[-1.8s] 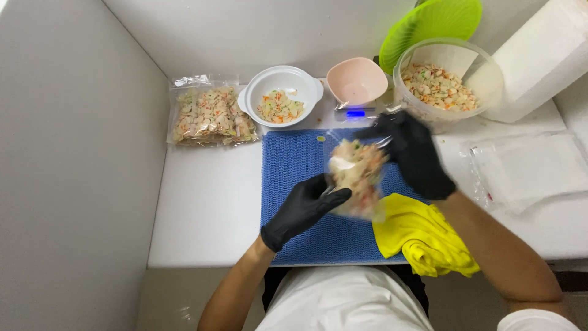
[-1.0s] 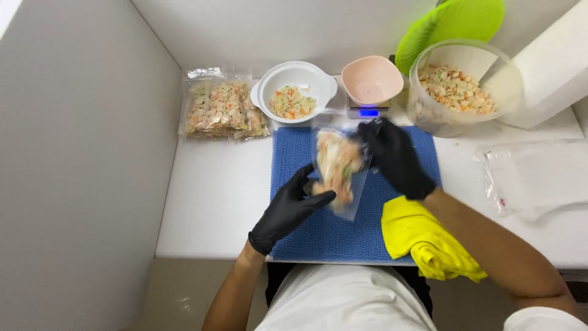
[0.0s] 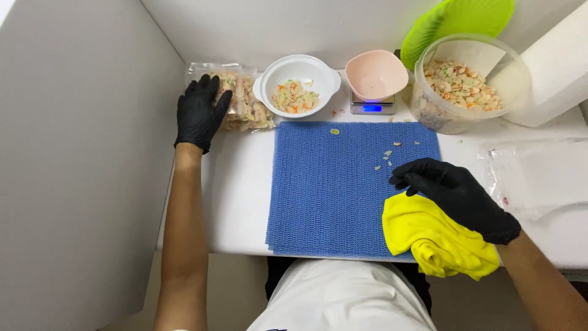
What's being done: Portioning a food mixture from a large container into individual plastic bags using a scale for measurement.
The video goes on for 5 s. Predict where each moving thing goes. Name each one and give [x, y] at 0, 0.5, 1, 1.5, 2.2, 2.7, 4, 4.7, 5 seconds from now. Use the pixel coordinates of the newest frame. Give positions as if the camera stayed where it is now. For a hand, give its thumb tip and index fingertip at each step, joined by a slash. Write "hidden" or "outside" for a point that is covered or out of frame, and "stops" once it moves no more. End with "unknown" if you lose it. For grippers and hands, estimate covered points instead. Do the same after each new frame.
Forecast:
handful of dried food mix: hidden hidden hidden hidden [448, 89] [466, 75] [459, 17] [374, 45] [371, 62]
left hand: [228, 96]/[216, 78] [288, 110]/[284, 96] [379, 172]/[378, 161] [376, 167]/[372, 160] stops
right hand: [408, 179]/[394, 175] [506, 155]/[504, 144] [543, 142]/[545, 129] [439, 108]/[444, 78] [439, 110]/[443, 85] [453, 87]/[451, 70] [437, 37]/[446, 16] [370, 48]/[370, 36] [364, 64]/[367, 54]

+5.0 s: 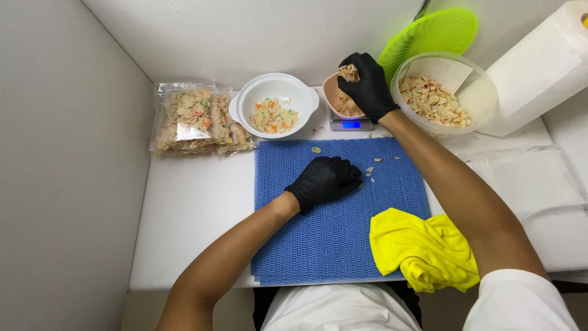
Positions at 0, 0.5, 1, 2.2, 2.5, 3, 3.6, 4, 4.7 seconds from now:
handful of dried food mix: [348, 77] [352, 98] [352, 98] [352, 98] [352, 98] [352, 98] hidden hidden hidden
handful of dried food mix: hidden hidden hidden [433, 95] [446, 86] [437, 50] [349, 89] [352, 96] hidden
right hand: [342, 80]/[344, 70] [349, 80]/[340, 76] [413, 58]/[409, 57] [418, 106]/[421, 89] [434, 93]/[434, 84] [428, 64]/[422, 44] [348, 96]/[343, 76] [363, 80]/[350, 70] [347, 105]/[345, 80]

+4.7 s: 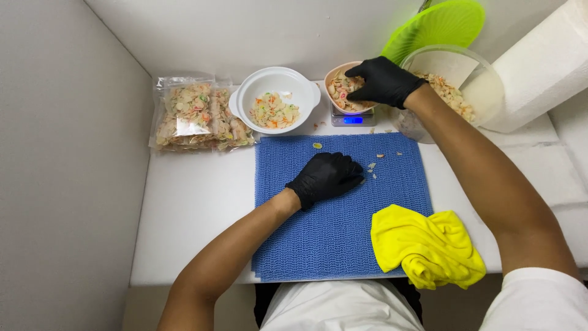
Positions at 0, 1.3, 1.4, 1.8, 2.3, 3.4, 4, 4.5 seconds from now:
right hand: [348, 100]/[347, 74] [288, 72]/[281, 64] [283, 77]/[277, 54] [356, 103]/[351, 79] [354, 78]/[346, 70] [338, 96]/[337, 76] [339, 60]/[336, 52] [324, 61]/[319, 52]

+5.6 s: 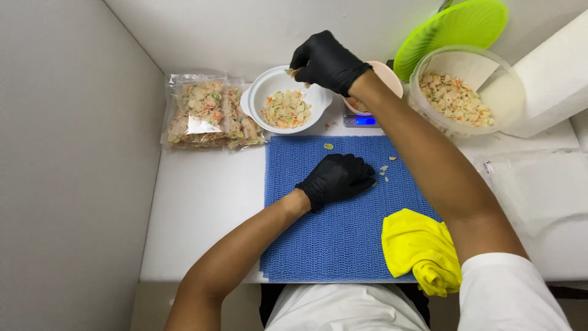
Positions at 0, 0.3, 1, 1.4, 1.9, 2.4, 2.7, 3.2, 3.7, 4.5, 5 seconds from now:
empty clear zip bag: hidden hidden hidden hidden hidden hidden [549, 188] [550, 191] [346, 162] [334, 151] [339, 154]
left hand: [374, 182]/[373, 174] [374, 182]/[373, 173] [374, 182]/[373, 174] [374, 182]/[373, 174] [374, 181]/[372, 174] [375, 182]/[373, 174] [371, 182]/[370, 172] [371, 183]/[371, 171] [365, 164]/[334, 132] [365, 178]/[361, 117] [364, 175]/[361, 115]
right hand: [296, 77]/[293, 72] [284, 85]/[280, 78] [357, 67]/[360, 59] [293, 55]/[299, 62] [365, 59]/[362, 54] [524, 169]/[524, 162] [497, 197]/[513, 185] [509, 194]/[511, 187] [351, 180]/[345, 171] [367, 144]/[355, 142] [368, 133]/[360, 136]

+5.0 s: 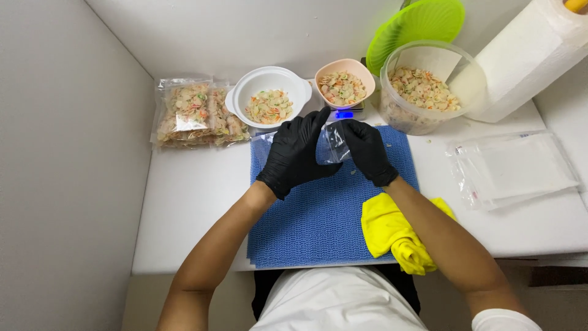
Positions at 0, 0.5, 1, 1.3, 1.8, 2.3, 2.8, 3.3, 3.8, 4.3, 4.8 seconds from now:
small pink bowl: [345, 84] [345, 84] [345, 84] [345, 84] [345, 84] [345, 84] [345, 89] [344, 132] [335, 142] stops
empty clear zip bag: [314, 145] [306, 161] [288, 163] [295, 144] [305, 152] [306, 151] [305, 150] [279, 140] [299, 140] [307, 144] [305, 142]
left hand: [339, 165]/[331, 108] [342, 151]/[331, 122] [321, 164]/[317, 149] [309, 158]/[305, 122] [319, 174]/[315, 136] [321, 171]/[319, 135] [320, 167]/[316, 131] [304, 148]/[281, 105] [317, 158]/[310, 114] [324, 162]/[318, 117] [321, 158]/[314, 115]
right hand: [341, 125]/[335, 129] [346, 135]/[341, 130] [325, 148]/[328, 150] [335, 126]/[333, 119] [324, 139]/[327, 118] [337, 119]/[340, 107] [342, 113]/[345, 113] [333, 158]/[341, 161] [334, 145]/[333, 135] [339, 133]/[343, 134] [338, 153]/[334, 138]

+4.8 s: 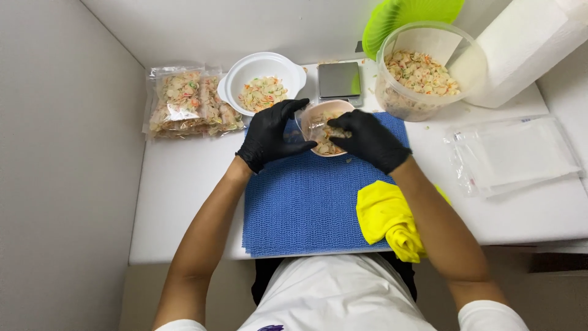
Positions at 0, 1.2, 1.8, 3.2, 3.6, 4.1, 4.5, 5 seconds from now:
right hand: [333, 139]/[329, 124] [324, 120]/[325, 108] [331, 127]/[329, 118] [330, 134]/[326, 128] [327, 116]/[330, 105] [320, 121]/[321, 115] [321, 143]/[323, 130] [329, 115]/[331, 106]

